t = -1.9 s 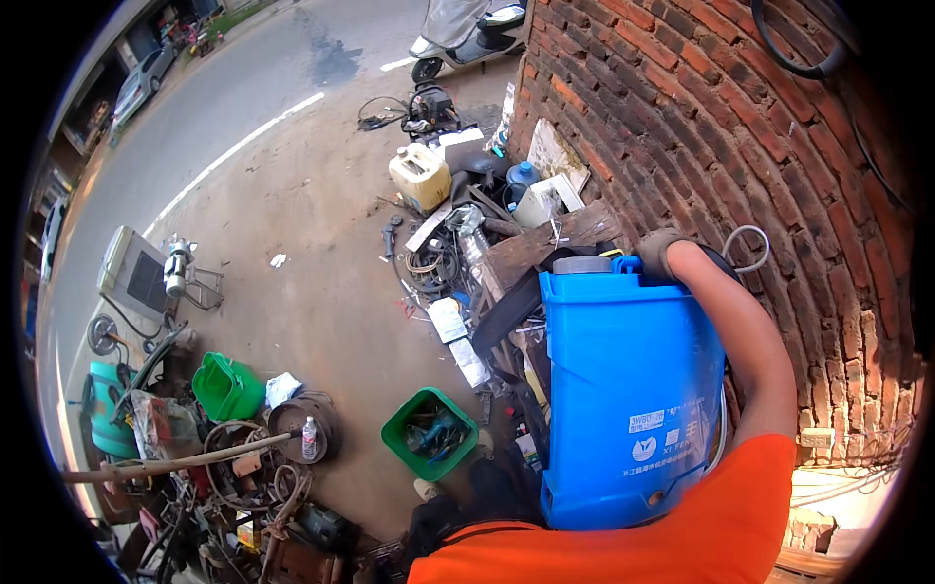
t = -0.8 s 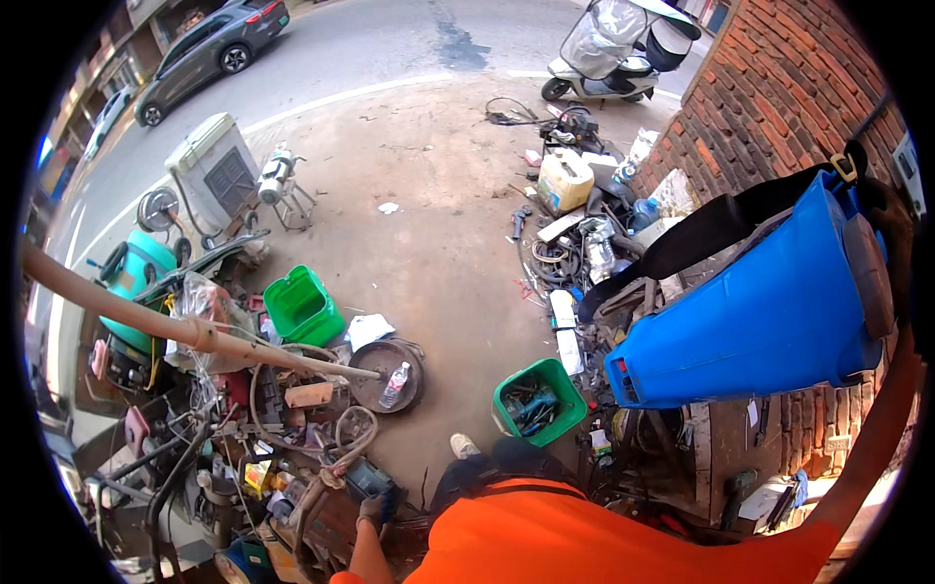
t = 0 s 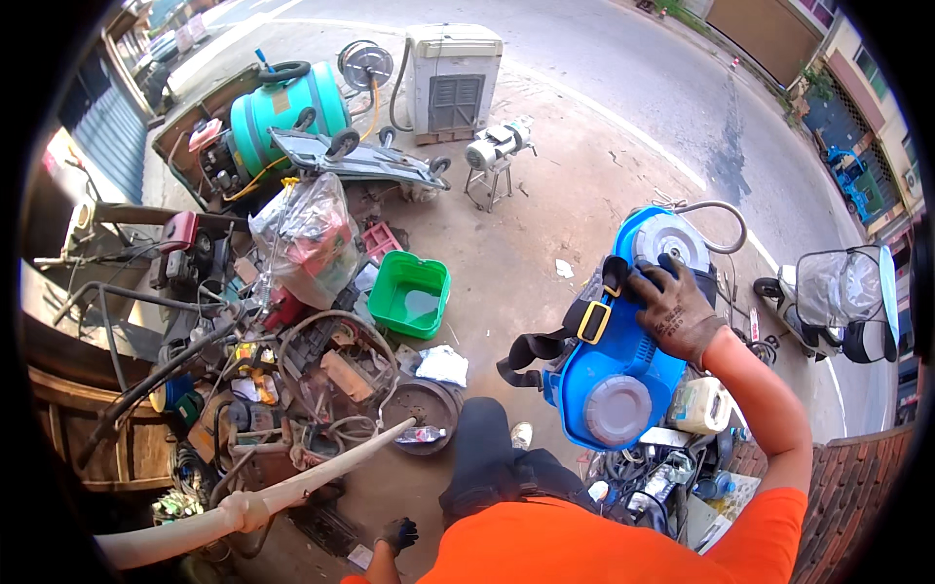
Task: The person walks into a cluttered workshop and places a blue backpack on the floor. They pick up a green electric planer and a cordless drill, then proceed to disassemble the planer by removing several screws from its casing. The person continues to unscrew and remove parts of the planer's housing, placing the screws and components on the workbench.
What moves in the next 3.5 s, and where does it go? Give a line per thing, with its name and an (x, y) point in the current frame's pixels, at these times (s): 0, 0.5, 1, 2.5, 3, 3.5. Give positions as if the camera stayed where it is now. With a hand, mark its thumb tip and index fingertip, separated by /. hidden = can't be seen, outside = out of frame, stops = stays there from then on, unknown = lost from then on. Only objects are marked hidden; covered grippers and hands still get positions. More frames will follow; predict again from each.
blue backpack sprayer: (631, 336) (474, 198) (442, 196) hidden hidden hidden
left hand: (410, 524)/(419, 529) (491, 471)/(503, 472) (603, 391)/(613, 388) (580, 465)/(580, 458) (500, 568)/(500, 559) outside
right hand: (648, 322)/(651, 321) (506, 227)/(509, 225) (455, 208)/(452, 209) (437, 470)/(430, 469) (342, 544)/(341, 537) (315, 530)/(315, 521)

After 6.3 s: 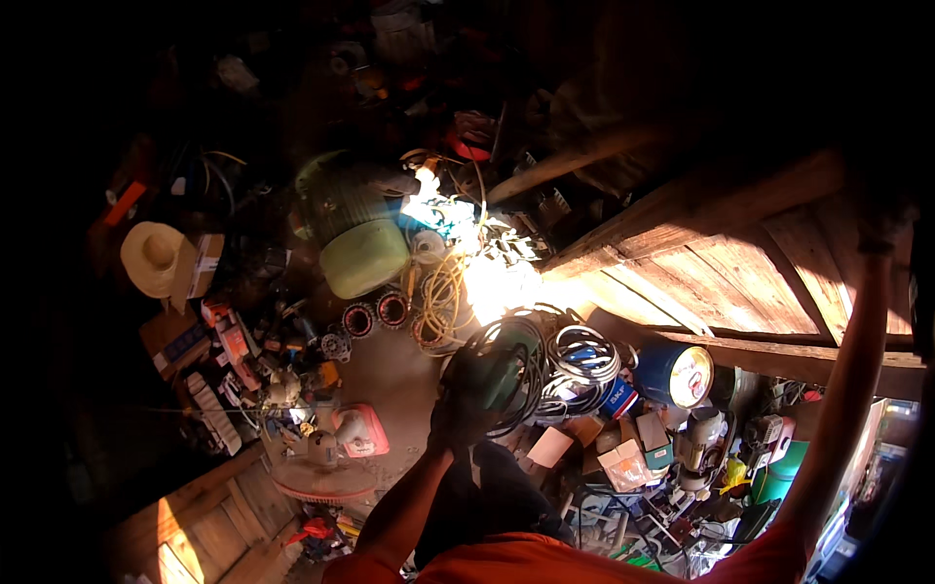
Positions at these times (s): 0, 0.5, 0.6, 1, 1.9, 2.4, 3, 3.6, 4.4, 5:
green electric planer: (500, 372) (383, 551) (369, 578) outside outside outside outside outside outside outside
coiled black power cord: (504, 372) (370, 568) outside outside outside outside outside outside outside outside
left hand: (503, 408)/(490, 377) outside/(381, 580) outside outside outside outside outside outside outside outside

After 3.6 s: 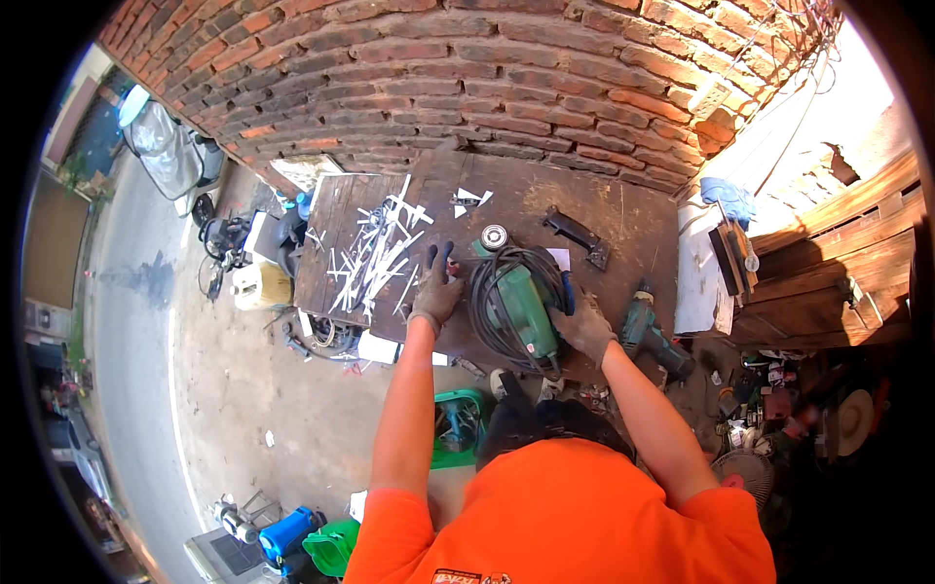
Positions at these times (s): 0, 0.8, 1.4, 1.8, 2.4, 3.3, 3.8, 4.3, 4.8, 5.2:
coiled black power cord: (511, 296) (533, 304) (519, 303) (522, 302) (527, 310) (523, 312) (522, 327) (531, 302) (515, 399) (404, 402)
left hand: (456, 275)/(449, 249) (542, 316)/(547, 294) (518, 338)/(488, 292) (506, 337)/(467, 305) (511, 358)/(508, 345) (511, 363)/(505, 347) (522, 374)/(522, 368) (514, 324)/(510, 308) (498, 429)/(491, 402) (384, 449)/(389, 417)
right hand: (551, 310)/(573, 278) (571, 307)/(567, 284) (546, 311)/(549, 291) (568, 335)/(569, 322) (575, 331)/(577, 326) (566, 345)/(572, 333) (562, 354)/(563, 342) (568, 314)/(566, 282) (555, 420)/(542, 406) (392, 464)/(380, 430)

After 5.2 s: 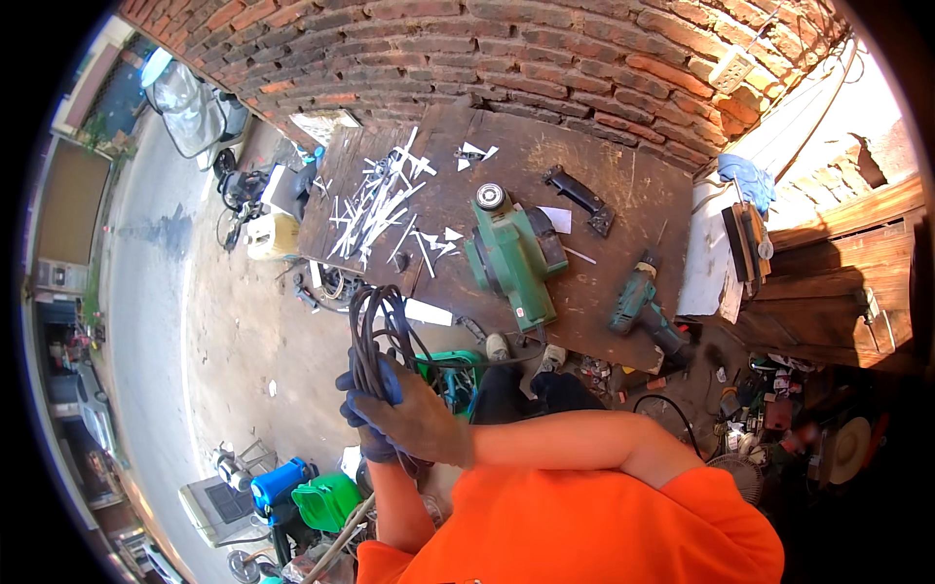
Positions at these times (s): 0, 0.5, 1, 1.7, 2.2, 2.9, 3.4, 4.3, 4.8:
coiled black power cord: (380, 343) (388, 230) (420, 245) (417, 247) (415, 243) (424, 243) (417, 250) (415, 248) (392, 250)
left hand: (355, 389)/(368, 360) (337, 244)/(342, 226) (381, 244)/(362, 227) (450, 290)/(439, 270) (458, 295)/(444, 262) (441, 292)/(441, 263) (483, 290)/(474, 278) (479, 276)/(470, 270) (450, 304)/(474, 305)
right hand: (354, 401)/(350, 367) (446, 225)/(444, 216) (617, 301)/(625, 289) (460, 277)/(472, 263) (452, 215)/(474, 208) (478, 215)/(475, 218) (465, 218)/(478, 220) (503, 169)/(486, 171) (490, 182)/(474, 191)

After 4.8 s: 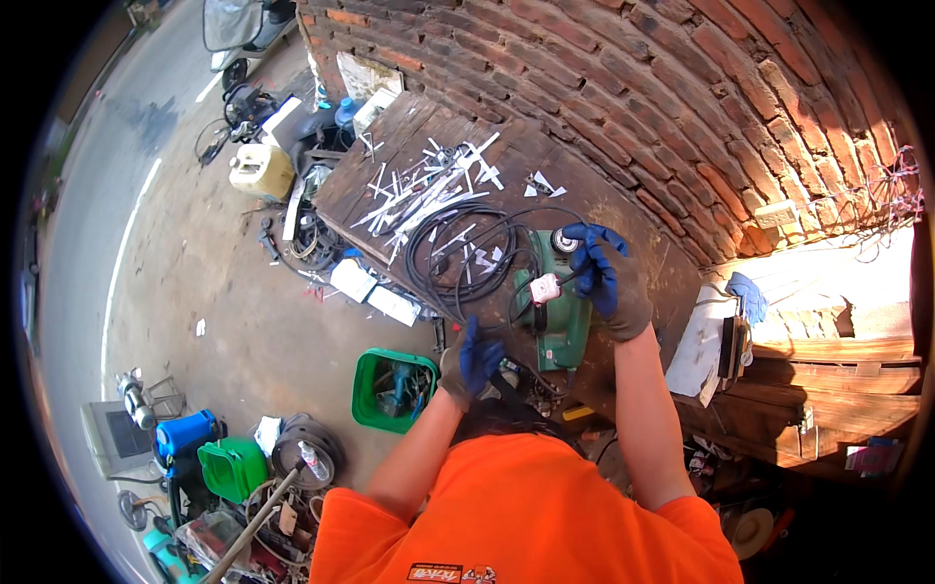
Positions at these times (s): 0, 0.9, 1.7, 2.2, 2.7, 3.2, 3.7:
coiled black power cord: (462, 257) (457, 265) (545, 254) (522, 300) (433, 335) (446, 347) (475, 304)
left hand: (469, 322)/(486, 329) (419, 271)/(412, 259) (545, 233)/(534, 227) (419, 233)/(465, 232) (344, 343)/(362, 305) (370, 394)/(405, 378) (397, 345)/(358, 303)
right hand: (594, 237)/(571, 236) (692, 262)/(657, 260) (832, 315)/(814, 287) (685, 328)/(669, 312) (647, 310)/(624, 298) (502, 367)/(483, 328) (538, 327)/(522, 301)

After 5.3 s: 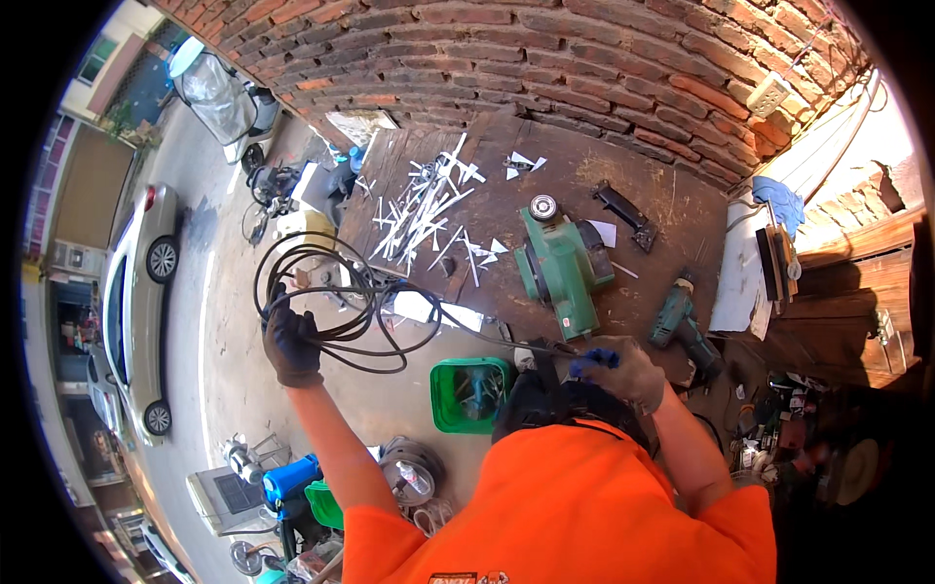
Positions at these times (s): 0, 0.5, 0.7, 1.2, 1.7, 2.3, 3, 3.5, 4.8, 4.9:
green electric planer: (562, 266) (562, 266) (562, 266) (569, 261) (609, 305) (590, 285) (579, 273) (572, 271) (564, 268) (564, 268)
coiled black power cord: (339, 299) (423, 228) stops
teal cordless drill: (681, 321) (681, 321) (681, 321) (689, 310) (695, 309) (725, 321) (671, 226) (564, 205) (457, 168) (464, 172)
left hand: (286, 309)/(283, 288) (393, 238)/(375, 232) (445, 233)/(422, 214) (562, 275)/(552, 261) (554, 285)/(578, 284) (581, 249)/(577, 236) (600, 310)/(608, 266) (606, 311)/(613, 274) (608, 301)/(610, 274) (608, 301)/(611, 275)
right hand: (577, 372)/(580, 368) (663, 326)/(672, 309) (699, 315)/(709, 305) (680, 303)/(689, 297) (677, 343)/(695, 318) (693, 358)/(720, 336) (713, 339)/(715, 299) (697, 334)/(696, 284) (671, 291)/(651, 260) (676, 294)/(657, 261)

